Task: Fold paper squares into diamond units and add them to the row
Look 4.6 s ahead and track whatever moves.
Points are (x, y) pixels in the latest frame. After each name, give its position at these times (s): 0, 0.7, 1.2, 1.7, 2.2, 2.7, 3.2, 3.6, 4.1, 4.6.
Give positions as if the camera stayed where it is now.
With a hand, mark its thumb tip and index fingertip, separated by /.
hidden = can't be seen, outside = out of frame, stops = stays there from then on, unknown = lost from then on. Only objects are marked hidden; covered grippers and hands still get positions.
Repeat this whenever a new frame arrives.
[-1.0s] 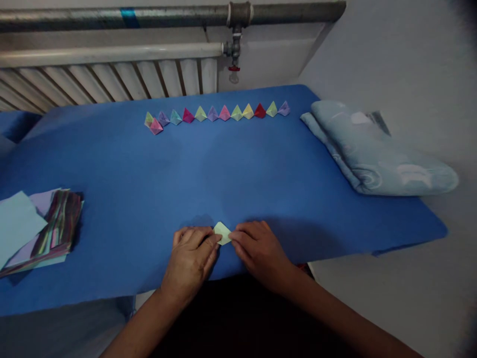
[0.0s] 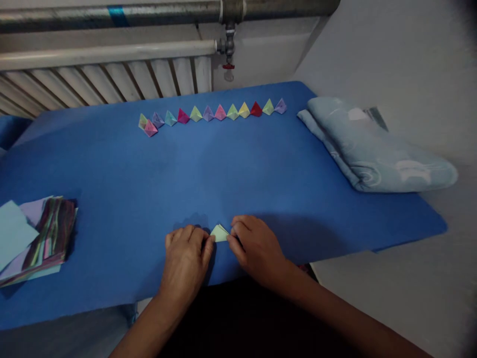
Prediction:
light green folded paper: (219, 234) (219, 235) (222, 236) (222, 235) (224, 235) (218, 227) (221, 222) (227, 222) (222, 225) (225, 229)
left hand: (211, 235)/(209, 240) (208, 238)/(202, 240) (213, 247)/(224, 241) (213, 251)/(224, 239) (218, 240)/(216, 240) (213, 231)/(217, 224) (218, 226)/(221, 220) (224, 222)/(224, 217) (221, 228)/(216, 221) (229, 237)/(227, 232)
right hand: (232, 233)/(231, 237) (233, 233)/(233, 238) (234, 235)/(232, 236) (235, 236)/(230, 237) (238, 234)/(235, 233) (237, 234)/(232, 233) (223, 227)/(223, 223) (233, 220)/(226, 220) (234, 235)/(225, 233) (228, 228)/(227, 232)

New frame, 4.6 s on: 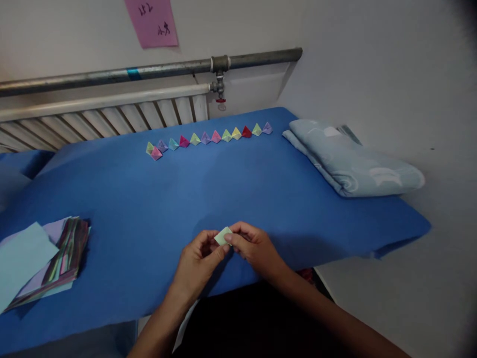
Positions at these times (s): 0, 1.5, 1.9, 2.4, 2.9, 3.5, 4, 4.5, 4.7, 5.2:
light green folded paper: (224, 237) (226, 249) (227, 247) (226, 248) (227, 247) (227, 246) (227, 247) stops
left hand: (227, 243)/(225, 239) (217, 253)/(227, 251) (223, 255)/(227, 249) (223, 252)/(226, 249) (221, 247)/(222, 247) (222, 241)/(221, 245) (214, 258)/(226, 245) (212, 262)/(225, 245) (210, 262)/(223, 244) (224, 242)/(227, 247)
right hand: (226, 235)/(225, 239) (231, 244)/(228, 249) (236, 254)/(225, 248) (234, 252)/(229, 251) (234, 244)/(232, 248) (233, 240)/(232, 241) (232, 240)/(233, 244) (233, 240)/(236, 246) stops

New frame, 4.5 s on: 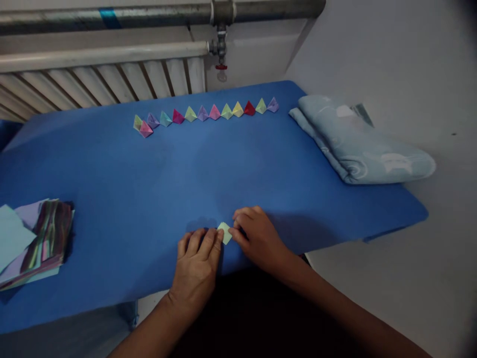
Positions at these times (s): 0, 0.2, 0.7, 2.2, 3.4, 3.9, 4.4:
left hand: (209, 248)/(223, 231) (207, 248)/(220, 230) (222, 228)/(225, 232) (221, 229)/(228, 229) (220, 237)/(224, 233) (220, 230)/(222, 234) (219, 230)/(218, 235)

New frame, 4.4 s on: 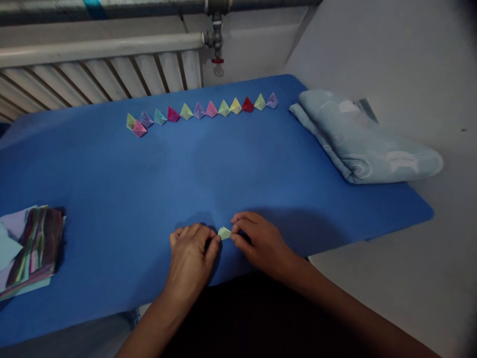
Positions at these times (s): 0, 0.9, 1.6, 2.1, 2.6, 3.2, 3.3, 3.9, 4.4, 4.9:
light green folded paper: (224, 233) (224, 233) (223, 234) (223, 234) (223, 235) (223, 234) (224, 234) (223, 235) (224, 239) (216, 198)
left hand: (217, 236)/(216, 241) (215, 234)/(215, 241) (212, 250)/(218, 236) (214, 253)/(221, 237) (218, 257)/(219, 237) (221, 255)/(224, 238) (218, 257)/(222, 238) (214, 255)/(218, 240) (210, 242)/(216, 233) (211, 192)/(213, 195)
right hand: (233, 232)/(232, 236) (235, 228)/(232, 234) (226, 233)/(233, 233) (225, 234)/(234, 234) (233, 230)/(236, 232) (228, 232)/(234, 232) (234, 232)/(237, 232) (235, 233)/(228, 231) (233, 234)/(223, 234) (220, 191)/(217, 195)

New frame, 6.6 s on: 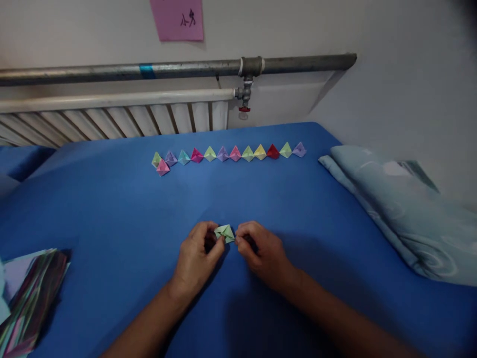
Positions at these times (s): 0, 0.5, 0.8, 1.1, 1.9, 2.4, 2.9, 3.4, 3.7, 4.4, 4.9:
light green folded paper: (224, 234) (221, 236) (223, 240) (227, 244) (226, 250) (225, 249) (226, 249) (228, 247) (229, 248) (219, 234) (224, 245)
left hand: (221, 236)/(218, 229) (216, 233)/(216, 226) (218, 236)/(222, 230) (220, 238)/(226, 232) (221, 240)/(225, 241) (223, 240)/(225, 242) (221, 240)/(221, 250) (222, 240)/(224, 237) (225, 241)/(227, 236) (221, 234)/(218, 227) (223, 239)/(220, 230)
right hand: (241, 236)/(238, 241) (237, 243)/(233, 247) (232, 244)/(233, 249) (233, 240)/(232, 236) (228, 240)/(226, 244) (228, 240)/(225, 243) (228, 239)/(225, 245) (229, 238)/(225, 243) (229, 238)/(228, 236) (231, 236)/(228, 230) (236, 238)/(231, 234)

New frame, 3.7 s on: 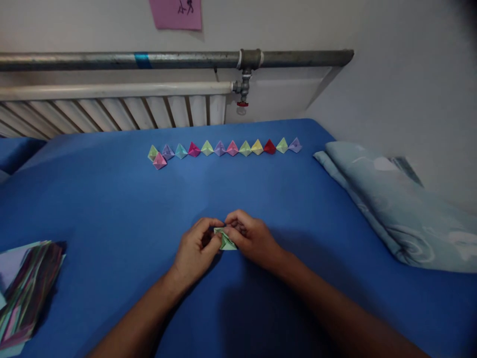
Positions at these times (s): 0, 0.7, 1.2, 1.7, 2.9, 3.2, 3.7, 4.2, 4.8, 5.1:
light green folded paper: (226, 239) (216, 225) (221, 235) stops
left hand: (222, 232)/(224, 227) (218, 225)/(215, 219) (220, 230)/(217, 222) (224, 233)/(223, 230) (220, 230)/(224, 230) (222, 230)/(225, 231) (211, 227)/(213, 224) (211, 239)/(226, 235) (210, 239)/(226, 240) (209, 238)/(225, 240)
right hand: (226, 229)/(225, 227) (228, 227)/(225, 221) (232, 229)/(228, 225) (232, 232)/(226, 226) (225, 229)/(222, 233) (226, 229)/(223, 235) (227, 230)/(225, 232) (232, 233)/(231, 236) (229, 230)/(229, 228) (228, 230)/(228, 229)

